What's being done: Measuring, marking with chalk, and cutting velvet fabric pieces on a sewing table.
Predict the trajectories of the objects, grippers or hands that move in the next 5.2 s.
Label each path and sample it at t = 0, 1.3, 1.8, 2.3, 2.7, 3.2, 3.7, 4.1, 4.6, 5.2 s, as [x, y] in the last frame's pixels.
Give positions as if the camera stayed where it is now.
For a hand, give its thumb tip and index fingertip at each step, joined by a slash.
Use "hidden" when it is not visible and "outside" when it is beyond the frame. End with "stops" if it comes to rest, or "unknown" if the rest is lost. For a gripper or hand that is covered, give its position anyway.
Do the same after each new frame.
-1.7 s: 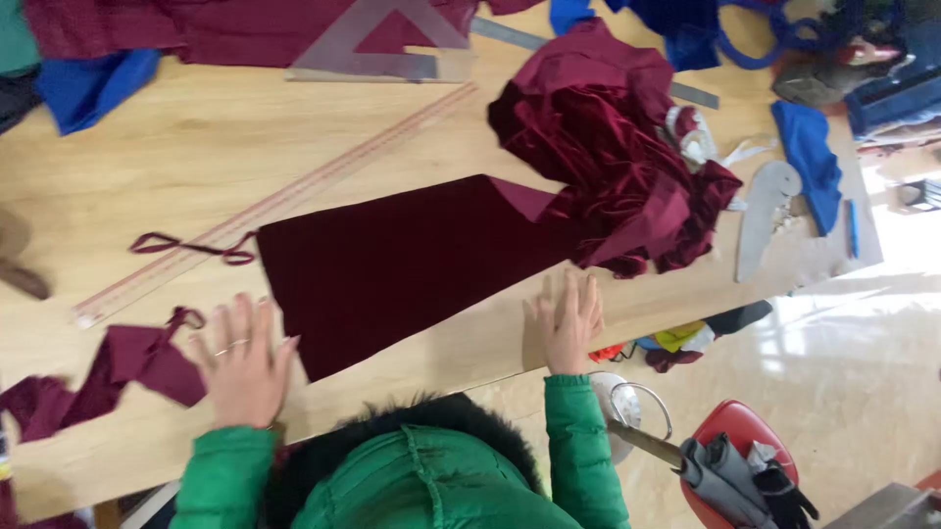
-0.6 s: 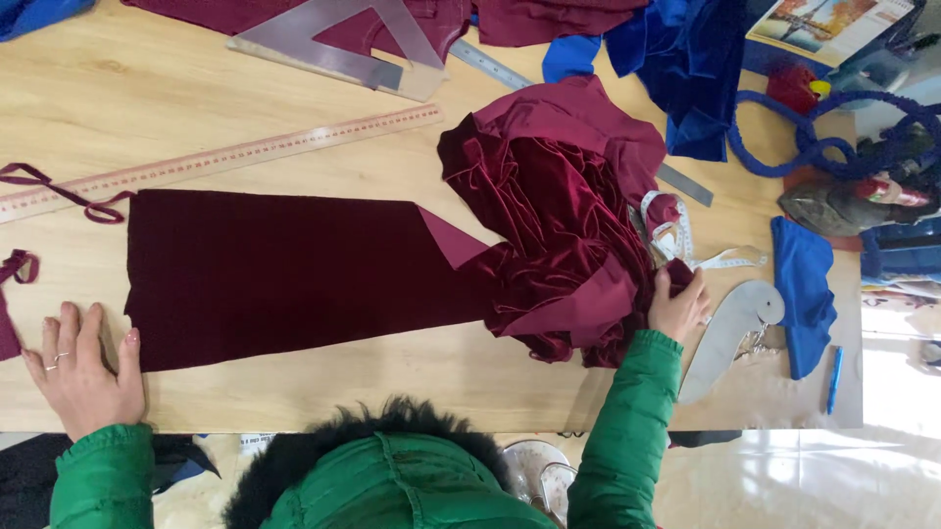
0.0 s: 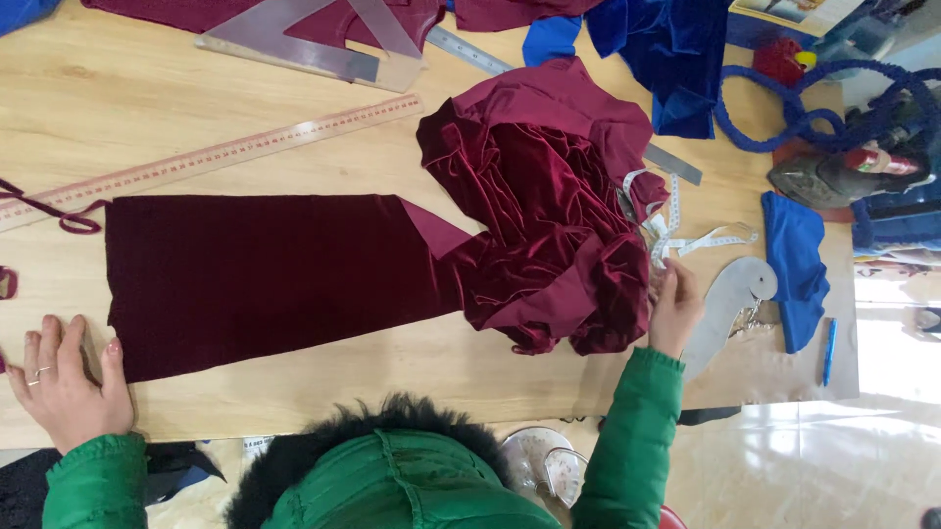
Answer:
large tailor's scissors: hidden hidden [535, 359] [129, 509] [98, 523] [44, 522] [53, 497] [71, 478] [86, 440] [83, 395]
white measuring tape: [665, 232] [625, 230] stops
left hand: [113, 346]/[79, 321] [108, 379]/[88, 343] [62, 389]/[66, 353] [72, 380]/[75, 373] [101, 409]/[107, 381] [86, 387]/[91, 389] [81, 393]/[83, 394] [80, 396]/[73, 401] [88, 401]/[78, 400] [93, 408]/[80, 402]
right hand: [673, 271]/[666, 260] [727, 291]/[770, 324] [536, 325]/[544, 346] outside outside/[118, 516] outside/[74, 497] outside/[86, 464] [48, 504]/[86, 453] [65, 457]/[95, 436] [58, 408]/[98, 389]

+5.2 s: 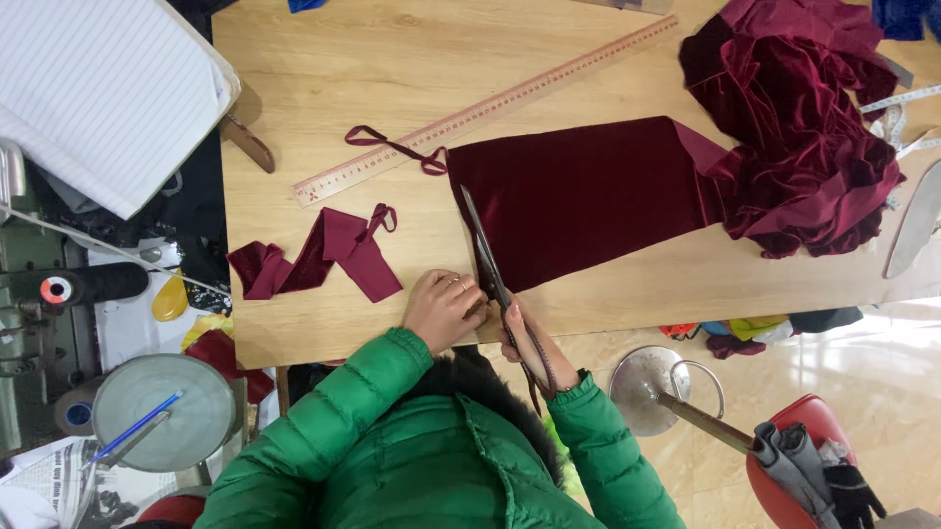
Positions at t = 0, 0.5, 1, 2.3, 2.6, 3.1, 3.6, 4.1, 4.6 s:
large tailor's scissors: [501, 291] [492, 269] [489, 265] [561, 295] [587, 329] [584, 309] [600, 383] [544, 396] [532, 394]
thin burgundy velvet strip: [400, 148] [400, 148] [400, 148] [430, 176] [381, 176] [366, 183] stops
left hand: [483, 306]/[476, 301] [483, 308]/[473, 303] [482, 309]/[473, 304] [424, 251]/[424, 245] [309, 194]/[281, 176] [464, 267]/[463, 255] [460, 269]/[481, 256] [454, 266]/[474, 257] [456, 266]/[472, 259]
right hand: [510, 297]/[490, 290] [501, 275]/[485, 271] [500, 267]/[483, 267] [573, 318]/[550, 308] [593, 347]/[579, 368] [600, 331]/[574, 340] [635, 399]/[581, 381] [569, 416]/[526, 386] [543, 418]/[523, 374]

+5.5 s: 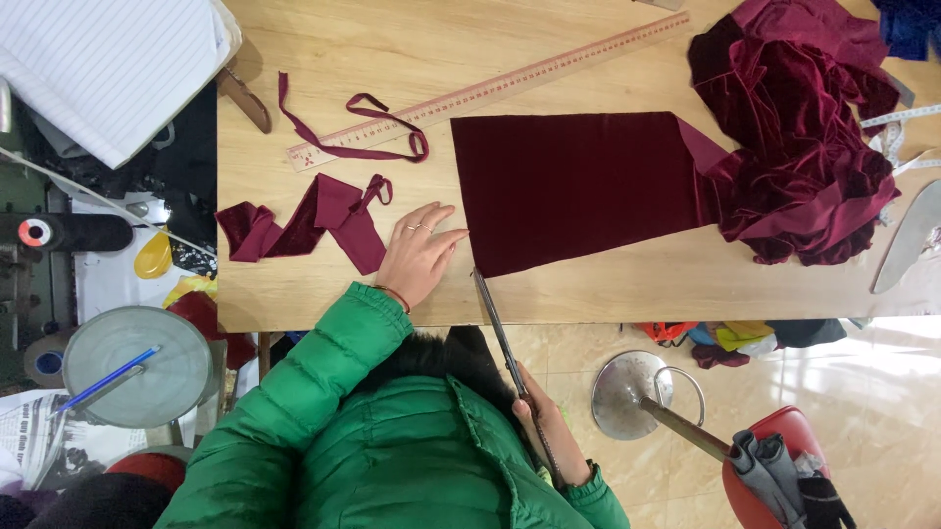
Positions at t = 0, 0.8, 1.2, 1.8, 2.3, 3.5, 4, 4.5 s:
large tailor's scissors: [513, 367] [554, 196] [567, 62] [554, 4] stops
rectangular burgundy velvet piece: [570, 187] [570, 187] [570, 187] [570, 187] [595, 189] [664, 178] [556, 197] [532, 197]
crumpled burgundy velvet fabric: [795, 132] [795, 132] [795, 132] [795, 132] [795, 132] [870, 112] [858, 125] [824, 131]
thin burgundy velvet strip: [360, 151] [360, 151] [353, 111] [363, 104] stops
long clear ruler with red markings: [491, 88] [491, 88] [486, 66] [460, 32] stops
left hand: [448, 243]/[465, 237] [457, 230]/[449, 201] [439, 144]/[398, 104] [476, 244]/[449, 240] [491, 259]/[480, 262] [606, 184]/[584, 169] [493, 190]/[474, 181] [549, 284]/[544, 256]
right hand: [517, 401]/[511, 362] [570, 242]/[574, 189] [577, 103]/[570, 49] [589, 39]/outside [446, 146]/[463, 123] [722, 189]/[745, 165] [640, 225]/[660, 197] [663, 191]/[671, 192]

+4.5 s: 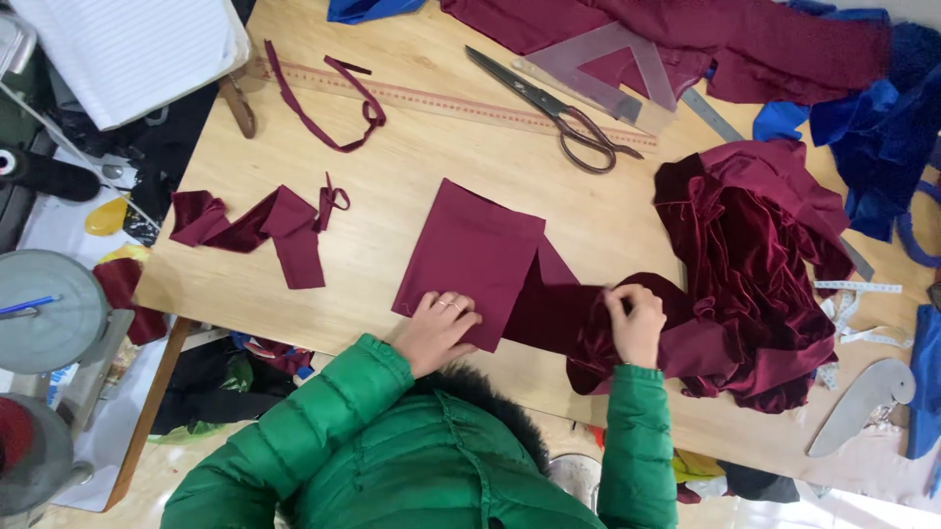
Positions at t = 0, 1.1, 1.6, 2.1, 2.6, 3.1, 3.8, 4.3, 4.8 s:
rectangular burgundy velvet piece: [470, 262] [472, 265] [491, 263] [489, 264] [491, 268] [528, 284] [510, 269] [503, 258] [503, 267]
left hand: [476, 350]/[477, 321] [482, 338]/[483, 339] [503, 344]/[503, 343] [507, 340]/[509, 323] [430, 335]/[438, 318] [472, 372]/[481, 356] [490, 309]/[508, 260] [508, 363]/[532, 318] [525, 346]/[545, 305]
right hand: [609, 293]/[616, 297] [548, 216]/[551, 217] [576, 208]/[578, 210] [576, 227]/[586, 214] [599, 300]/[621, 277] [638, 299]/[662, 277] [556, 341]/[563, 350] [561, 317]/[565, 316] [569, 219]/[575, 222]

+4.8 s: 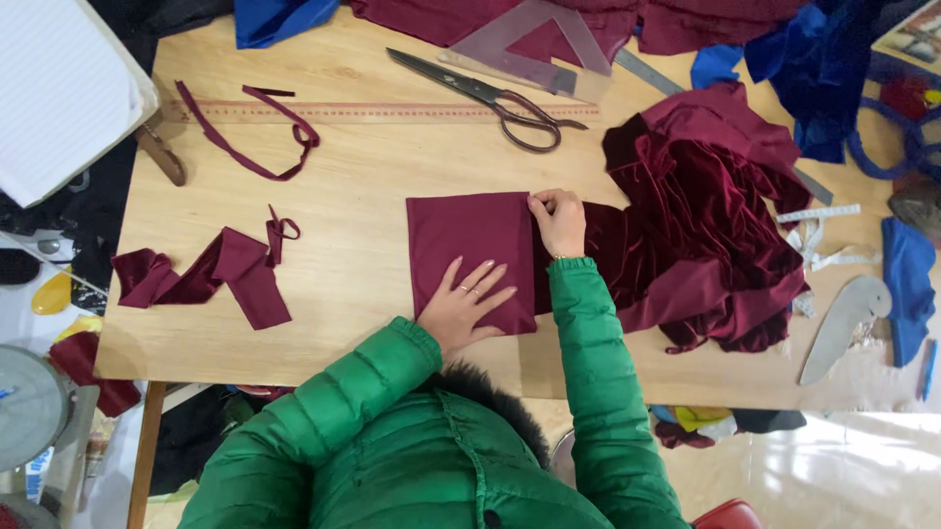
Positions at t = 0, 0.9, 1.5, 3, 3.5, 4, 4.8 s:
large tailor's scissors: [488, 97] [488, 97] [488, 97] [495, 103] [609, 328] [586, 406] [558, 366]
left hand: [508, 336]/[520, 291] [504, 330]/[522, 293] [501, 314]/[508, 267] [433, 288]/[424, 240] [469, 303]/[460, 253] [513, 372]/[537, 331] [515, 368]/[526, 320]
right hand: [530, 201]/[537, 202] [527, 190]/[530, 191] [530, 198]/[537, 180] [536, 156]/[546, 131] [599, 375]/[599, 333] [623, 439]/[559, 442] [563, 381]/[549, 354]

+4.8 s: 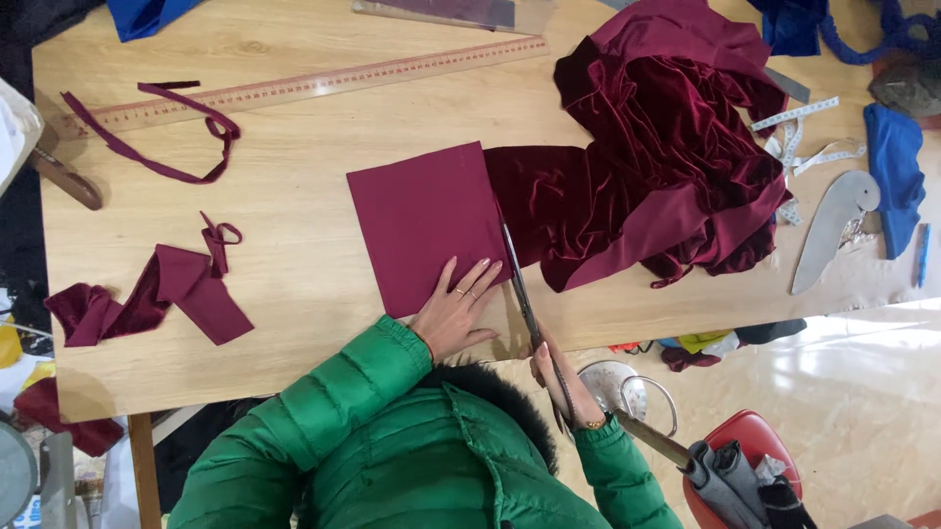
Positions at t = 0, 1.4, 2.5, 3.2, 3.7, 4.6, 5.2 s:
large tailor's scissors: [534, 329] [508, 257] [516, 232] [600, 213] [572, 229] stops
rectangular burgundy velvet piece: [428, 228] [425, 225] [427, 225] [434, 224] [427, 243] [397, 224] [420, 239]
left hand: [496, 335]/[500, 284] [497, 329]/[499, 284] [499, 329]/[506, 284] [489, 275]/[492, 269] [391, 227]/[392, 224] [459, 275]/[445, 227] [391, 207]/[382, 186]
right hand: [543, 342]/[528, 316] [518, 270]/[506, 265] [514, 247]/[526, 226] [585, 245]/[606, 203] [473, 225]/[467, 204] [477, 253]/[492, 228] [487, 166]/[485, 159]

